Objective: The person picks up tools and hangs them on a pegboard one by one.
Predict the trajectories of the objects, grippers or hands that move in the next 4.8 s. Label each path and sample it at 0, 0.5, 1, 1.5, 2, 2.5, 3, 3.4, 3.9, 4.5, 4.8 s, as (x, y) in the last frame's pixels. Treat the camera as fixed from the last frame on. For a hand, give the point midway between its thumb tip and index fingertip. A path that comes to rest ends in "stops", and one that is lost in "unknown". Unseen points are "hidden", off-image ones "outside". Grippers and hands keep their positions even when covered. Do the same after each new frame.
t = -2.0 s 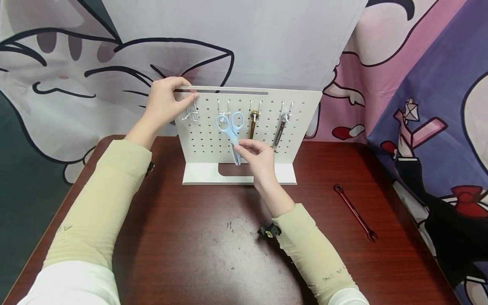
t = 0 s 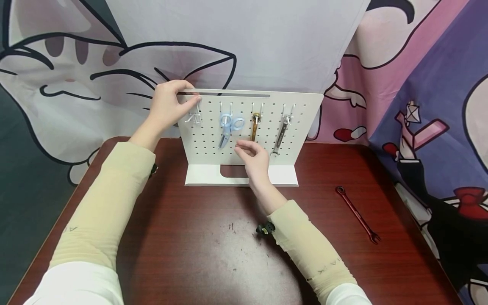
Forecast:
right hand: (235, 145) (245, 154) (259, 168) (282, 180) (306, 189) (324, 195) (334, 198) (342, 202) (350, 204) stops

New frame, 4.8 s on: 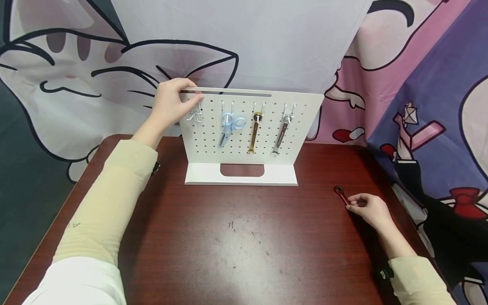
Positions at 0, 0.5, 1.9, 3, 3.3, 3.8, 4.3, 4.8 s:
red combination wrench: (355, 212) (354, 212) (341, 207) (299, 199) (287, 197) (266, 191) (248, 187) (232, 180)
right hand: (349, 206) (350, 206) (333, 201) (291, 193) (278, 192) (257, 187) (237, 182) (222, 174)

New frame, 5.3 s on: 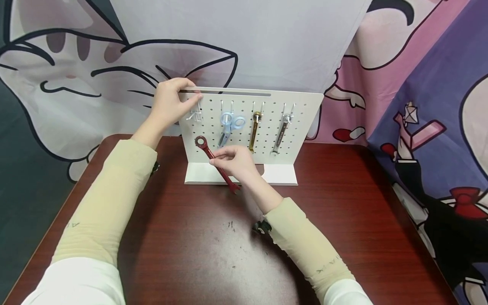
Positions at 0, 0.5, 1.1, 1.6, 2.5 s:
red combination wrench: (218, 165) (207, 151) (204, 147) (204, 142) (198, 135)
right hand: (210, 159) (199, 144) (197, 138) (197, 134) (197, 134)

